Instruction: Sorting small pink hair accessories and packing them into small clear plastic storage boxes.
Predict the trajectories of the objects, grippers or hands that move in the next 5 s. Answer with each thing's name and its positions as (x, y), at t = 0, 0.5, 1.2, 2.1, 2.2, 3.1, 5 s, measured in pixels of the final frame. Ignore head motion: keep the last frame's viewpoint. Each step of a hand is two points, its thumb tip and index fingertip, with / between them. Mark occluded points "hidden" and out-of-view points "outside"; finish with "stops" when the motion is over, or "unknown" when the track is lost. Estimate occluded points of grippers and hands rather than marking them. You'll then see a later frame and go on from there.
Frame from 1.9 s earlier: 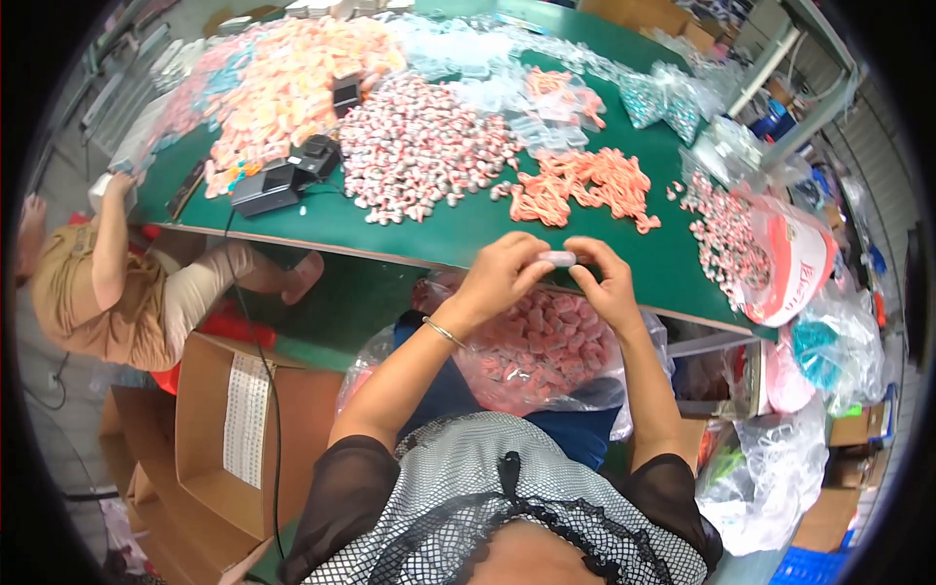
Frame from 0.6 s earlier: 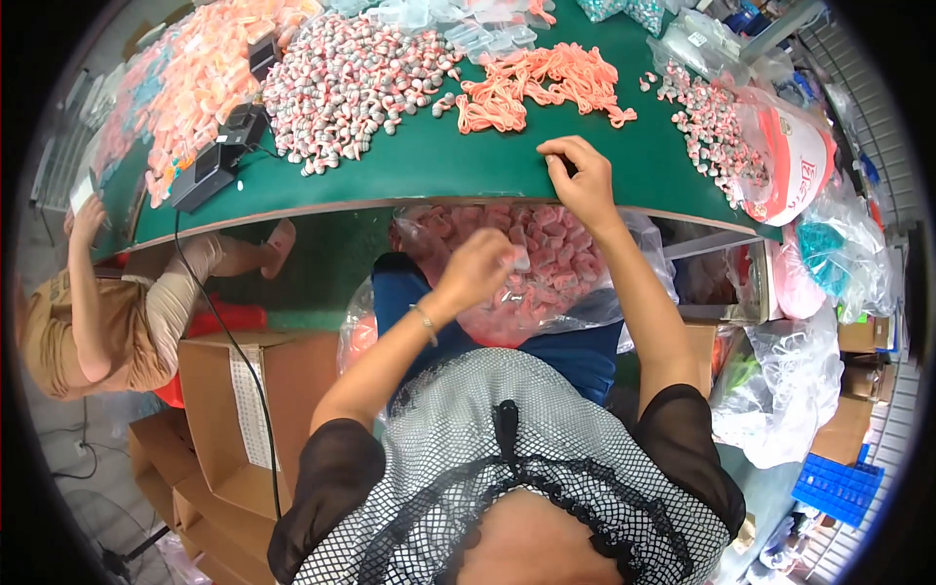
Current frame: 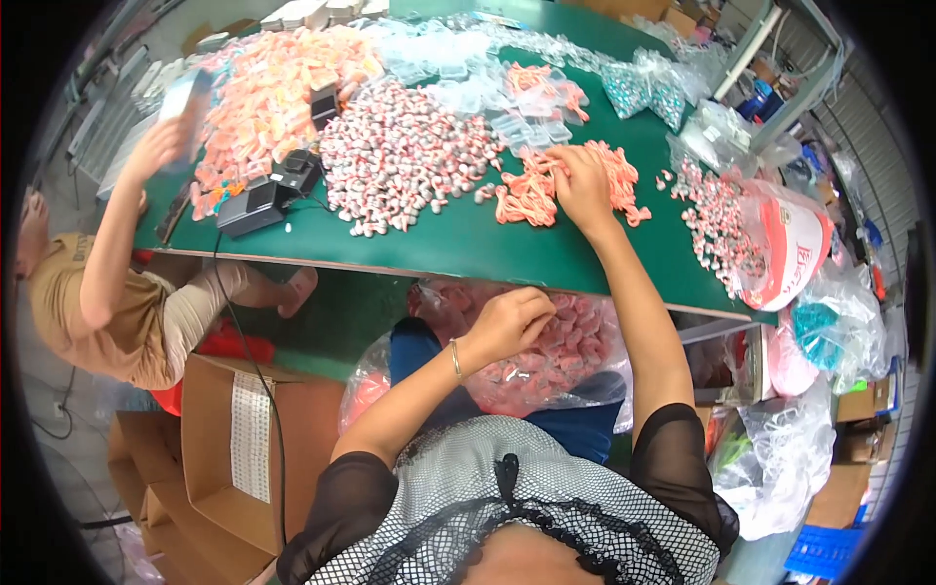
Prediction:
small clear plastic box: hidden (522, 140) (591, 251) (590, 251) (590, 251) (588, 245) (597, 248)
small pink and grey clip: hidden hidden hidden (484, 205) (506, 227) (590, 264) (594, 264)
small pink and grey plugs: hidden hidden hidden hidden (650, 215) (606, 260) (604, 264)
left hand: (543, 321)/(550, 311) (501, 232)/(501, 221) (490, 195)/(489, 193) (485, 233)/(495, 223) (503, 240)/(509, 226) (590, 274)/(589, 248) (592, 277)/(589, 261)
right hand: (556, 166)/(551, 151) (533, 148)/(528, 130) (610, 252)/(619, 261) (664, 221)/(673, 213) (647, 226)/(651, 218) (607, 261)/(608, 253) (616, 264)/(618, 259)

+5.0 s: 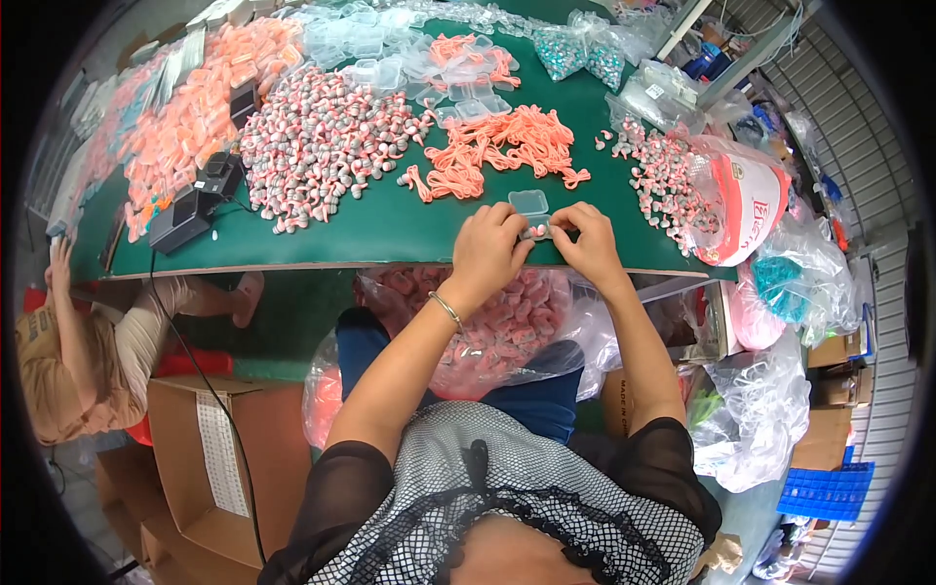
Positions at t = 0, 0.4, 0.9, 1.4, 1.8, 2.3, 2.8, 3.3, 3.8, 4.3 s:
coiled pink cord: (576, 178) (577, 182) (535, 215) (530, 226) (533, 225) (533, 233) (530, 234) hidden hidden hidden
left hand: (528, 245)/(523, 228) (527, 244)/(523, 226) (524, 245)/(519, 198) (522, 245)/(521, 216) (524, 246)/(523, 221) (523, 244)/(518, 202) (514, 226)/(509, 222) (519, 227)/(510, 226) stops
right hand: (553, 229)/(555, 223) (585, 185)/(586, 178) (549, 216)/(549, 209) (545, 221)/(542, 213) (536, 198)/(535, 182) (548, 226)/(552, 216) (545, 236)/(551, 226) stops

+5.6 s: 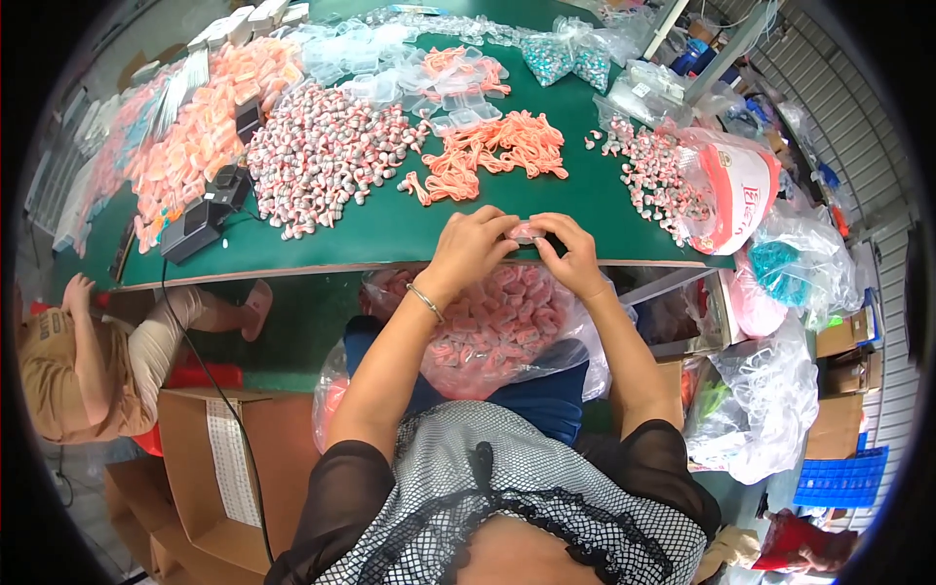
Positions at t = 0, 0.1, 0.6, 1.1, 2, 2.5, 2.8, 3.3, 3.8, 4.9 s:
small clear plastic box: (524, 233) (524, 231) (524, 232) (525, 233) (516, 235) (492, 332) hidden hidden hidden hidden
small clear plastic box: hidden hidden hidden hidden hidden hidden hidden (458, 119) (520, 215) (520, 216)
small pink and grey clip: hidden hidden hidden hidden hidden hidden hidden hidden (391, 158) (489, 222)
left hand: (512, 245)/(516, 225) (512, 247)/(516, 223) (513, 245)/(515, 224) (515, 242)/(515, 228) (503, 250)/(506, 220) (489, 332)/(493, 318) (484, 334)/(492, 319) (503, 305)/(508, 296) (389, 169)/(389, 167) (482, 225)/(481, 219)
right hand: (538, 240)/(535, 224) (539, 239)/(535, 222) (537, 240)/(537, 221) (535, 244)/(532, 223) (534, 240)/(530, 214) (543, 216)/(539, 210) (538, 206)/(532, 199) (475, 132)/(472, 124) (548, 216)/(540, 213) (578, 202)/(576, 195)

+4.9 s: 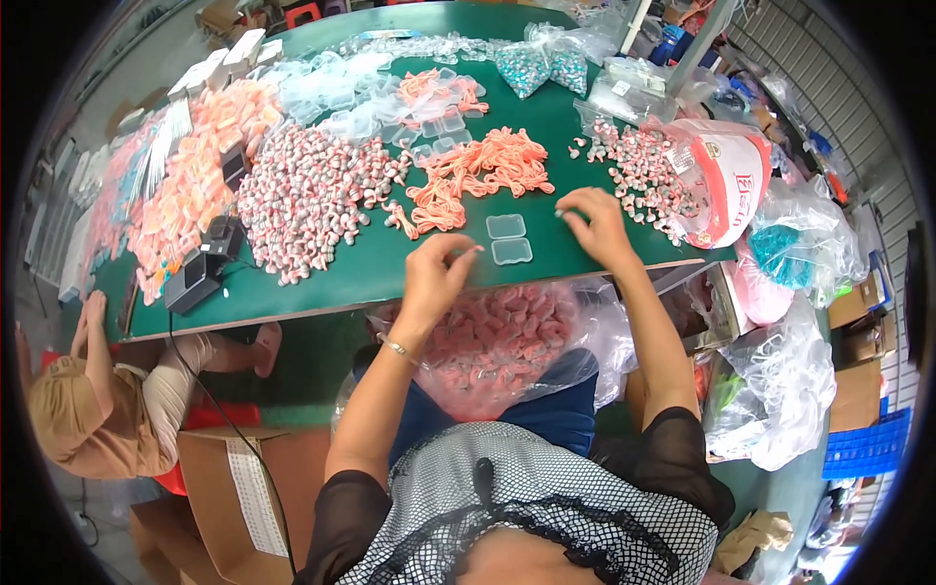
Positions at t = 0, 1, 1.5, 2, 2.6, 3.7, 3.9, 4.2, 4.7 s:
coiled pink cord: hidden (533, 191) (536, 211) (512, 226) (479, 231) stops
coiled pink cord: hidden hidden hidden hidden (524, 190) (502, 256) stops
small pink and grey clip: (478, 249) (504, 254) (504, 255) (505, 255) (500, 263) hidden hidden hidden hidden
small pink and grey plugs: (559, 212) (520, 251) (521, 253) (522, 254) (517, 260) hidden hidden hidden hidden
left hand: (471, 252)/(470, 246) (508, 268)/(500, 240) (506, 270)/(499, 242) (507, 268)/(497, 242) (502, 277)/(492, 253) (500, 278)/(491, 245) (502, 278)/(492, 247) stops
right hand: (567, 215)/(564, 209) (549, 195)/(549, 187) (560, 212)/(560, 205) (548, 222)/(546, 216) (532, 196)/(532, 190) (521, 257)/(514, 249) (521, 254)/(515, 246) (520, 255)/(514, 246) (522, 258)/(519, 253)

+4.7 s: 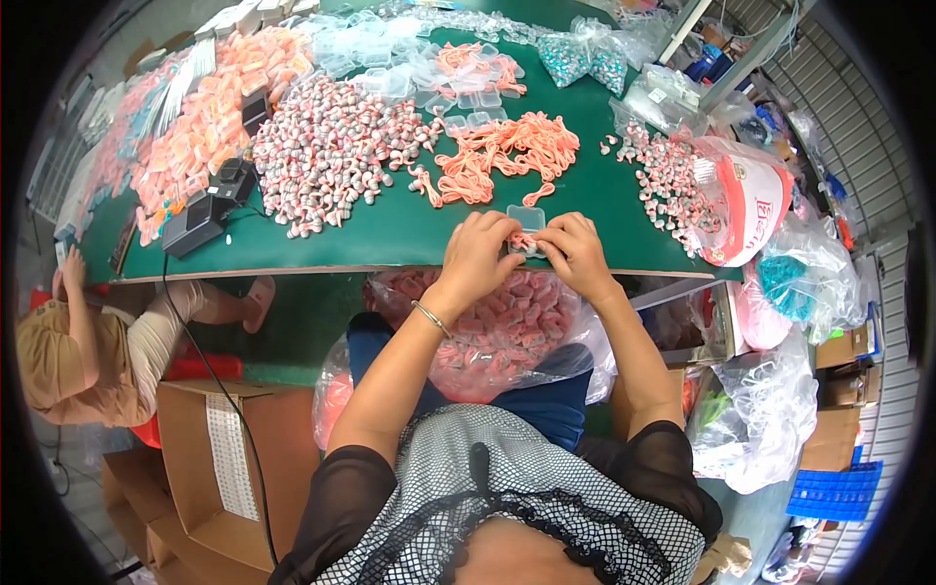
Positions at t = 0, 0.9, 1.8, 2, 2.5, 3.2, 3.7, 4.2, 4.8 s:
small clear plastic box: (526, 231) (525, 228) (526, 241) (529, 241) (526, 240) (523, 242) (531, 259) (513, 297) hidden
small clear plastic box: hidden hidden hidden hidden hidden hidden hidden (474, 121) (515, 120)
left hand: (517, 259)/(517, 233) (519, 259)/(515, 232) (518, 254)/(510, 222) (514, 240)/(504, 230) (514, 236)/(504, 234) (501, 264)/(506, 241) (523, 269)/(524, 249) (505, 306)/(509, 291) (492, 290)/(498, 280)
right hand: (543, 244)/(541, 238) (547, 218)/(544, 208) (546, 240)/(544, 227) (547, 239)/(545, 227) (543, 244)/(543, 233) (538, 255)/(538, 240) (536, 269)/(537, 247) (494, 150)/(488, 132) (538, 126)/(537, 115)

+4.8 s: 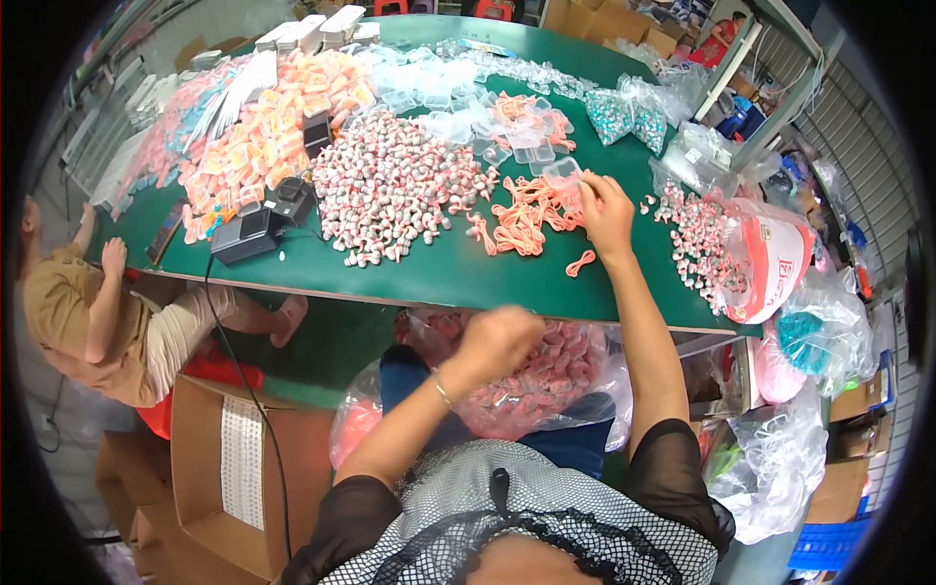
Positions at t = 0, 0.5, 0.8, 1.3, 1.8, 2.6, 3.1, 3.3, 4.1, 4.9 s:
small clear plastic box: (563, 178) (599, 282) (599, 284) (599, 284) (597, 280) (598, 290) (579, 285) (575, 284) (573, 282) (577, 292)
coiled pink cord: (581, 263) (581, 263) (581, 263) (581, 263) (581, 263) (571, 265) (586, 270) (580, 277) (574, 291) (575, 295)
small pink and grey clip: hidden hidden (463, 233) (595, 286) (593, 294) (594, 298) (574, 297) (571, 297) hidden hidden
small pink and grey plugs: hidden hidden hidden hidden (607, 294) (605, 299) (588, 298) (586, 298) hidden hidden
left hand: (532, 338)/(538, 329) (459, 232)/(455, 227) (458, 236)/(458, 228) (591, 287)/(586, 282) (588, 297)/(585, 287) (589, 310)/(590, 285) (572, 313)/(571, 281) (569, 313)/(567, 279) (569, 314)/(568, 280) (567, 310)/(565, 269)
right hand: (583, 185)/(583, 174) (614, 286)/(617, 273) (667, 254)/(674, 248) (676, 251)/(675, 249) (615, 298)/(616, 291) (577, 255)/(575, 249) (598, 272)/(598, 268) (592, 281)/(593, 275) (591, 295)/(587, 288) (590, 295)/(596, 284)

